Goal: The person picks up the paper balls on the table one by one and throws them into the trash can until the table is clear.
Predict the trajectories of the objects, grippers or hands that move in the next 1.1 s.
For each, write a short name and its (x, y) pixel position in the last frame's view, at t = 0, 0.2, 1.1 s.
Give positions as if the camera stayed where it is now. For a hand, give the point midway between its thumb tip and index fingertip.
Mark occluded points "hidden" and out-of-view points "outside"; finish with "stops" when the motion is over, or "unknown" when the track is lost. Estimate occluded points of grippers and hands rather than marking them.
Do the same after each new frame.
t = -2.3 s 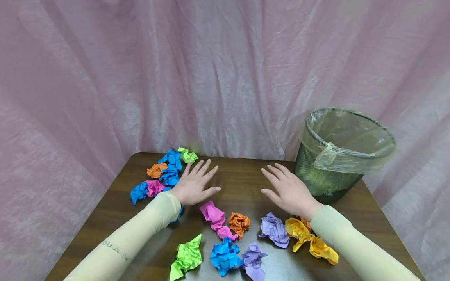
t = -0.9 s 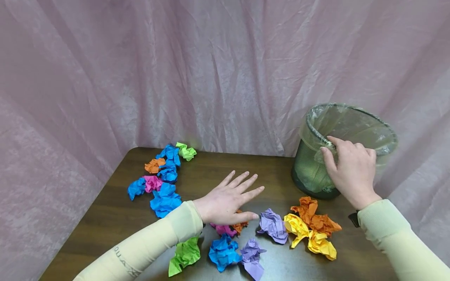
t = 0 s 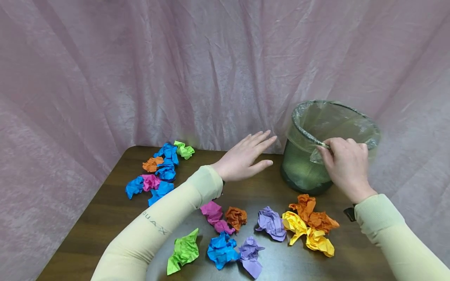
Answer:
green trash can with plastic liner: (323, 146) (318, 146) (300, 147)
left hand: (271, 150) (274, 140) (278, 142)
right hand: (318, 147) (313, 149) (301, 154)

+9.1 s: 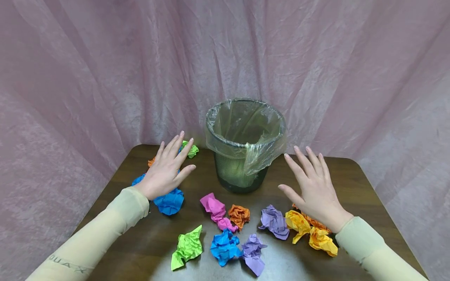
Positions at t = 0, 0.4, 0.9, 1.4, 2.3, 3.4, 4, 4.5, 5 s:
orange paper ball: hidden (306, 203) (306, 203) (306, 203) (306, 203) (303, 208) (307, 196) (312, 171) (306, 145)
left hand: (192, 154) (187, 172) (186, 187) unknown
right hand: (280, 170) (296, 184) (306, 199) (304, 199) (304, 204) (296, 211) (302, 198) (306, 173) (300, 147)

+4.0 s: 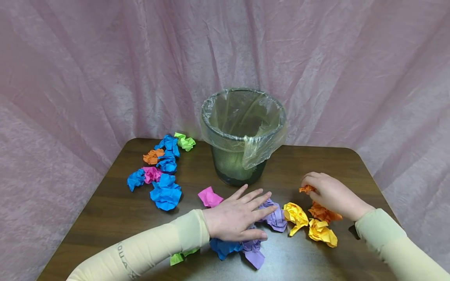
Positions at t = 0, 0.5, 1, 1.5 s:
orange paper ball: (307, 189) (313, 165) (308, 138) (294, 124)
right hand: (301, 191) (307, 166) (301, 140) (287, 127)

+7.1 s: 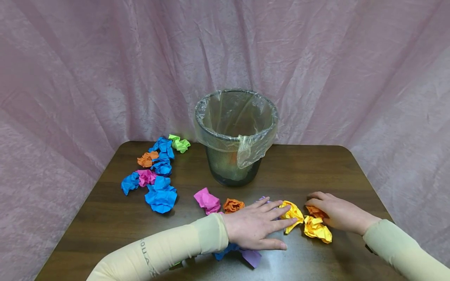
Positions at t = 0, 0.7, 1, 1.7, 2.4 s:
orange paper ball: (316, 210) (318, 211) (317, 209) (320, 199) (326, 179)
left hand: (289, 233) (287, 231) (287, 230) (286, 223) (285, 214)
right hand: (309, 212) (308, 211) (309, 209) (310, 197) (315, 177)

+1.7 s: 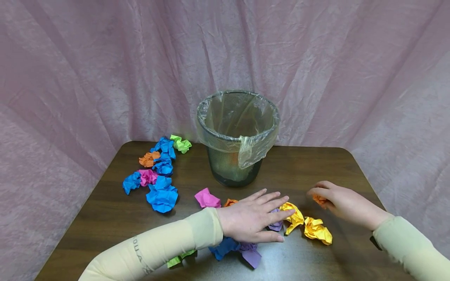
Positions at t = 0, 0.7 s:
orange paper ball: (320, 200) (325, 179)
left hand: (286, 224) (286, 214)
right hand: (311, 199) (315, 178)

